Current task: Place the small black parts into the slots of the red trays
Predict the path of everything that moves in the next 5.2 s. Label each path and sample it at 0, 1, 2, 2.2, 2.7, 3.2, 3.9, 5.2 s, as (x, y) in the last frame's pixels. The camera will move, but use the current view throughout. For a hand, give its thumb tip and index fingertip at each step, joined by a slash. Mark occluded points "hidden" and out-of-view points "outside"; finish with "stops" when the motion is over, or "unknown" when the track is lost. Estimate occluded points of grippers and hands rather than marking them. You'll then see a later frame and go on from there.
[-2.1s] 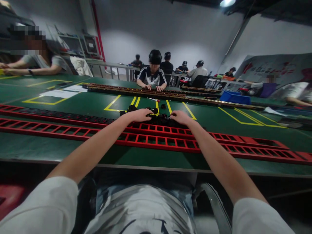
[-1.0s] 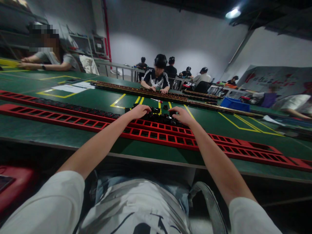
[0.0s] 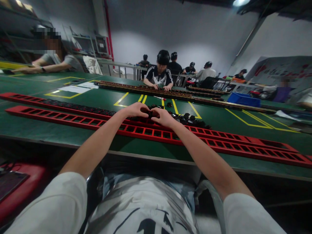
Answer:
small black plastic part: hidden hidden hidden hidden (153, 117) (155, 112) (159, 109) (159, 110)
left hand: (148, 117)/(150, 113) (146, 116)/(151, 112) (142, 121)/(150, 117) (142, 123)/(150, 117) (143, 123)/(146, 120) (154, 111)/(152, 106) (140, 115)/(139, 113) (144, 114)/(147, 116)
right hand: (151, 119)/(149, 112) (151, 119)/(151, 119) (153, 117)/(152, 119) (153, 117)/(152, 119) (153, 116)/(152, 118) (151, 118)/(151, 106) (156, 112)/(156, 106) (156, 111)/(155, 106)

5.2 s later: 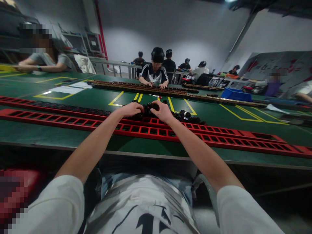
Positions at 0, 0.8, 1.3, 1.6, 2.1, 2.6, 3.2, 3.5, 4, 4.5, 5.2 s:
left hand: (140, 112)/(143, 114) (141, 113)/(142, 115) (142, 113)/(142, 115) (142, 112)/(142, 114) (141, 113)/(143, 115) (142, 113)/(143, 115) (152, 103)/(142, 111) (144, 98)/(138, 107) (129, 109)/(131, 107) (133, 113)/(133, 108) (140, 109)/(141, 100)

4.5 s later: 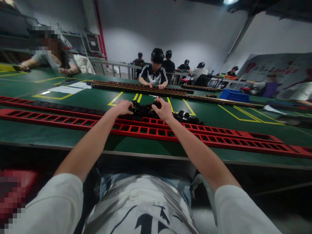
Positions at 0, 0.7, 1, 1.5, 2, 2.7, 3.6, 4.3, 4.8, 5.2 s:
small black plastic part: (157, 105) (158, 104) (157, 104) (157, 104) (158, 104) (158, 105) (158, 105) (158, 105) (167, 100) (162, 100)
small black plastic part: (132, 108) (136, 104) (139, 106) (142, 110) (145, 109) (148, 114) (148, 115) (147, 115) hidden hidden
left hand: (133, 113)/(133, 108) (139, 109)/(141, 100) (143, 109)/(145, 104) (145, 108)/(144, 113) (148, 110)/(147, 106) (151, 113)/(148, 116) (150, 113)/(147, 116) (151, 111)/(146, 115) unknown
right hand: (153, 105)/(153, 102) (153, 105)/(153, 102) (153, 105)/(153, 102) (153, 105)/(153, 102) (153, 105)/(154, 102) (153, 105)/(154, 102) (153, 105)/(154, 102) (153, 105)/(153, 102) (161, 96)/(163, 95) (158, 101)/(160, 96)

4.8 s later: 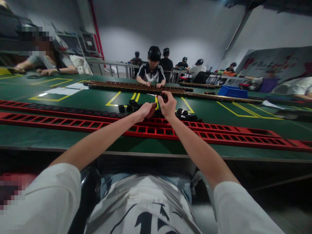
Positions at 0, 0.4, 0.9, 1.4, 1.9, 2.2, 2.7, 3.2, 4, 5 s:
small black plastic part: (164, 98) (159, 98) (155, 104) (155, 109) (153, 115) (153, 115) (152, 115) (153, 115) hidden hidden
right hand: (158, 94)/(160, 92) (155, 99)/(157, 93) (152, 107)/(152, 101) (153, 113)/(153, 108) (152, 120)/(150, 115) (152, 120)/(150, 117) (152, 121)/(151, 117) (152, 120)/(152, 118) (158, 107)/(157, 108) (160, 118)/(155, 115)

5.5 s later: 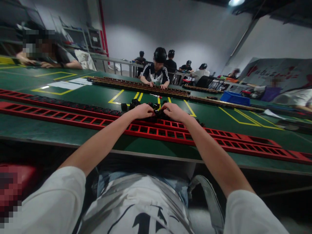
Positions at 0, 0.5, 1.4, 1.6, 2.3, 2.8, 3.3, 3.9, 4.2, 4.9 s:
left hand: (153, 115)/(151, 117) (152, 115)/(152, 117) (153, 115)/(152, 118) (153, 115)/(152, 118) (154, 116)/(152, 118) (154, 116)/(152, 119) (153, 117)/(152, 119) (151, 117)/(153, 118) (154, 117)/(155, 117) (159, 125)/(159, 120)
right hand: (164, 111)/(160, 111) (161, 118)/(159, 112) (160, 123)/(158, 119) (160, 122)/(159, 119) (162, 122)/(157, 119) (161, 123)/(156, 119) (161, 123)/(157, 119) (164, 117)/(161, 119) (163, 121)/(162, 123) (173, 117)/(172, 117)

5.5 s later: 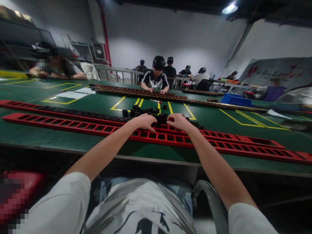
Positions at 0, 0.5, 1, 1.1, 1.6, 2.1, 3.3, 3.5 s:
long red slotted tray, partly filled: (155, 129) (143, 126) stops
left hand: (155, 132)/(156, 125) (143, 129)/(148, 121) (146, 127)/(148, 122) (150, 125)/(150, 123) (153, 122)/(152, 123) (154, 121)/(153, 123) (158, 124)/(162, 116) (148, 115)/(152, 110)
right hand: (168, 122)/(167, 122) (164, 130)/(165, 126) (165, 121)/(165, 121) (170, 116)/(168, 117) (170, 122)/(168, 120) (170, 119)/(167, 120) (162, 122)/(159, 117) (165, 119)/(162, 116)

